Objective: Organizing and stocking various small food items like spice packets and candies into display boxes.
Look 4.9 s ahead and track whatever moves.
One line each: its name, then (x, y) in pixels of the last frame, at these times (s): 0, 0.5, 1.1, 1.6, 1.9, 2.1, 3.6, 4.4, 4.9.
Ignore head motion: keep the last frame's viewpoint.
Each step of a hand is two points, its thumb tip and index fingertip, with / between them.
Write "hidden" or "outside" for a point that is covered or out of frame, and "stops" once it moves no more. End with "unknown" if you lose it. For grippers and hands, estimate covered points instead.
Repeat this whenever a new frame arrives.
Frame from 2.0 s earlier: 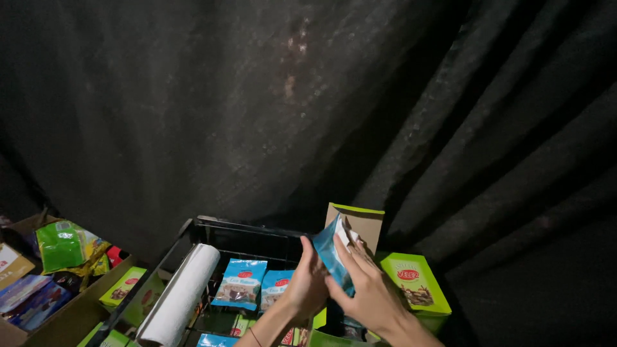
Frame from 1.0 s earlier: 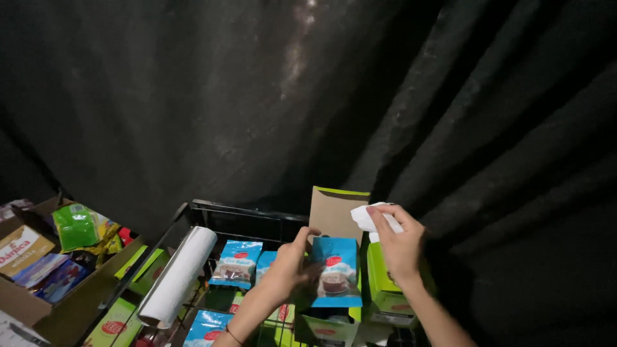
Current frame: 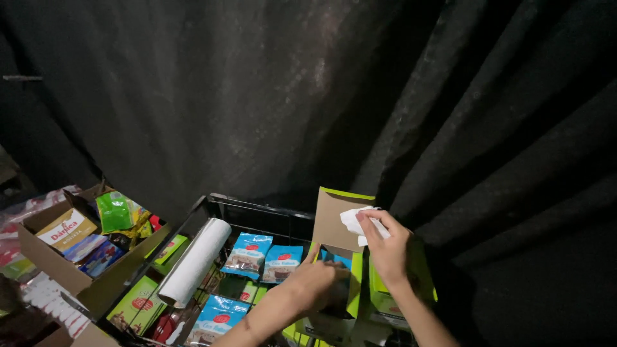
blue spice packet: (339, 274) (324, 292) stops
blue spice packet: (281, 263) (281, 263) (285, 259) (320, 225) (333, 222) (326, 228) (308, 215) (312, 218) (317, 217)
folded white paper towel: (362, 223) (351, 228) (338, 237) (330, 273) (342, 269) (336, 273) (351, 208) (324, 225) (318, 227)
left hand: (338, 293)/(351, 278) (283, 265)/(260, 256) (284, 275)/(286, 282) (315, 258)/(315, 253) (314, 221)/(305, 198) (318, 229)/(329, 231) (288, 216)/(307, 208) (282, 217)/(323, 210) (280, 216)/(326, 213)
right hand: (360, 217)/(360, 218) (348, 226)/(347, 220) (349, 243)/(333, 243) (337, 233)/(329, 240) (346, 228)/(334, 229) (337, 238)/(329, 242) (359, 227)/(351, 225) (286, 291)/(300, 226) (280, 296)/(294, 230)

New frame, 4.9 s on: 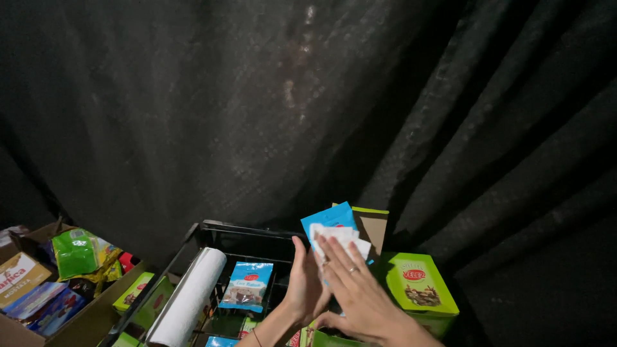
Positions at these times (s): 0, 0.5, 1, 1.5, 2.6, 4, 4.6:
blue spice packet: (334, 234) (332, 244) (331, 238) (332, 236) (319, 241) (327, 254) (330, 251)
folded white paper towel: (339, 244) (355, 228) (347, 234) (359, 276) (332, 275) (338, 257) (363, 232)
left hand: (296, 235)/(341, 230) (342, 254)/(356, 240) (329, 243)/(339, 229) (336, 252)/(328, 234) (296, 231)/(339, 241) (299, 236)/(346, 234) (299, 239)/(334, 237)
right hand: (306, 324)/(312, 249) (316, 292)/(331, 233) (334, 282)/(338, 235) (351, 258)/(354, 238) (334, 288)/(310, 283) (347, 271)/(322, 241) (375, 246)/(366, 216)

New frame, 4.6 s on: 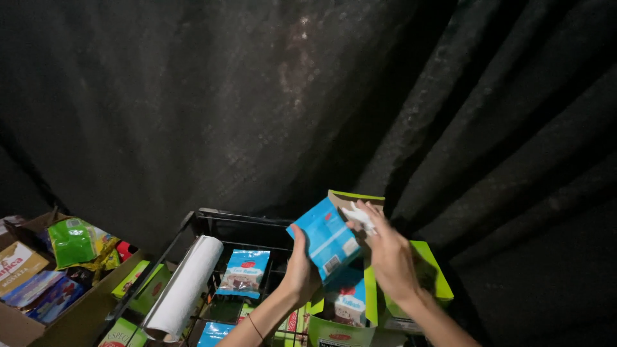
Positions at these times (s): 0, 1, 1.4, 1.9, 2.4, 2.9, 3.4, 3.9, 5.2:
blue spice packet: (326, 238) (357, 275) (347, 295) (338, 297) (347, 301) stops
blue spice packet: (244, 273) (244, 273) (244, 273) (252, 273) (258, 248) (350, 214) (329, 223) (330, 226) (357, 242)
folded white paper towel: (360, 219) (383, 270) (370, 278) (366, 257) (362, 235) (388, 228) (349, 254) (374, 237) (358, 236)
left hand: (295, 226)/(331, 225) (303, 216)/(316, 204) (264, 262)/(252, 252) (241, 274)/(232, 241) (250, 256)/(242, 239) (312, 199)/(321, 198) (306, 212)/(324, 216) (304, 214)/(320, 214) (320, 221)/(356, 214)
right hand: (372, 232)/(363, 203) (367, 263)/(362, 259) (352, 289)/(347, 255) (347, 332)/(347, 305) (360, 244)/(358, 210) (382, 225)/(379, 221) (348, 257)/(329, 254) (365, 244)/(350, 236) (322, 268)/(338, 211)

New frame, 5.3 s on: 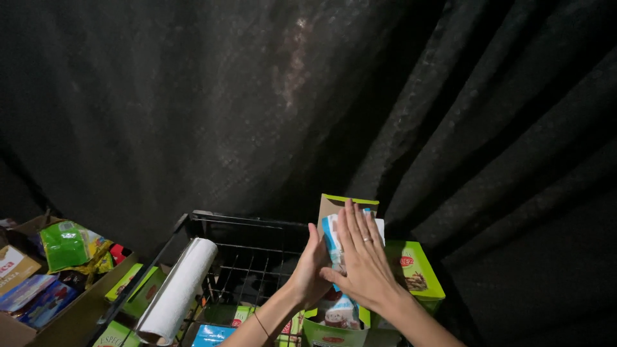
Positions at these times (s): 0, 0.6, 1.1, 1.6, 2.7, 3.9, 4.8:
blue spice packet: (339, 243) (334, 220) (326, 231) (326, 228) (344, 229) (341, 295) (336, 305)
blue spice packet: (212, 336) (212, 336) (212, 336) (212, 336) (212, 336) (212, 336) (224, 341)
folded white paper towel: (355, 236) (355, 237) (370, 247) (326, 257) (370, 242) (358, 284) (346, 256)
left hand: (313, 223)/(351, 214) (322, 228)/(306, 195) (324, 227)/(333, 217) (288, 217)/(342, 219) (333, 228)/(322, 195) (293, 256)/(293, 245) (201, 334)/(214, 301)
right hand: (316, 269)/(338, 209) (348, 246)/(339, 235) (349, 239)/(354, 236) (314, 280)/(303, 241) (345, 248)/(352, 257) (341, 319)/(346, 296) (322, 263)/(328, 249)

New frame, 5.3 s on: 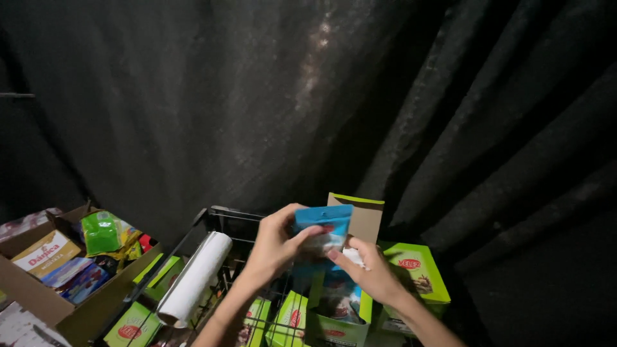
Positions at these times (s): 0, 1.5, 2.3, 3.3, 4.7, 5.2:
blue spice packet: (321, 238) (300, 220) (300, 228) (314, 229) (320, 221) (337, 233)
folded white paper towel: (352, 256) (333, 250) (326, 226) (338, 243) (370, 245) (318, 267)
left hand: (321, 228)/(318, 218) (300, 214)/(330, 222) (286, 213)/(338, 224) (293, 214)/(324, 198) (310, 217)/(325, 211) (302, 217)/(345, 232)
right hand: (329, 250)/(321, 242) (330, 270)/(314, 263) (307, 274)/(300, 239) (332, 261)/(318, 242) (369, 240)/(368, 237) (324, 264)/(311, 232)

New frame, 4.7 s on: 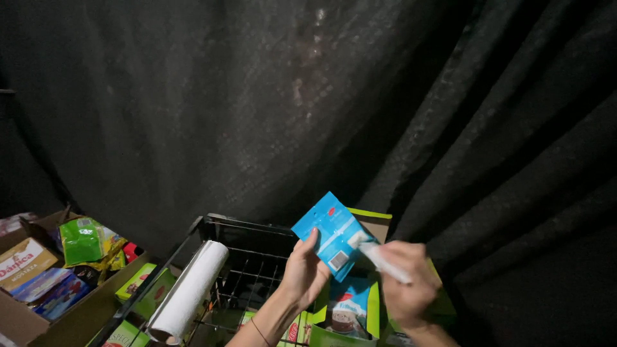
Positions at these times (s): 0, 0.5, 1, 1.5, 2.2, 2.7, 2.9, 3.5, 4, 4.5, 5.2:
blue spice packet: (333, 235) (351, 248) (356, 266) (352, 263) (366, 288) (352, 298) (351, 298) (342, 298) hidden hidden hidden
folded white paper towel: (382, 260) (325, 282) (380, 237) (370, 274) (395, 267) (358, 268) (387, 243) (401, 275) (396, 343) outside (415, 329)
green display box with flip lid: (346, 317) (346, 317) (346, 317) (346, 317) (346, 317) (346, 317) (346, 317) (350, 322) (355, 319) (362, 319) (362, 319)
left hand: (317, 230)/(331, 223) (308, 229)/(353, 245) (346, 250)/(366, 250) (345, 259)/(352, 221) (346, 259)/(342, 228) (346, 324)/(353, 304) (347, 329)/(360, 298) (334, 336)/(342, 308) (310, 316)/(312, 309) (321, 338)/(331, 325) (342, 308)/(336, 292)
right hand: (381, 254)/(380, 252) (330, 279)/(319, 245) (383, 238)/(385, 203) (350, 257)/(349, 240) (368, 267)/(375, 252) (348, 273)/(348, 263) (369, 237)/(377, 216) (374, 258)/(365, 250) (372, 337)/(359, 310) outside/(367, 346) (387, 316)/(389, 314)

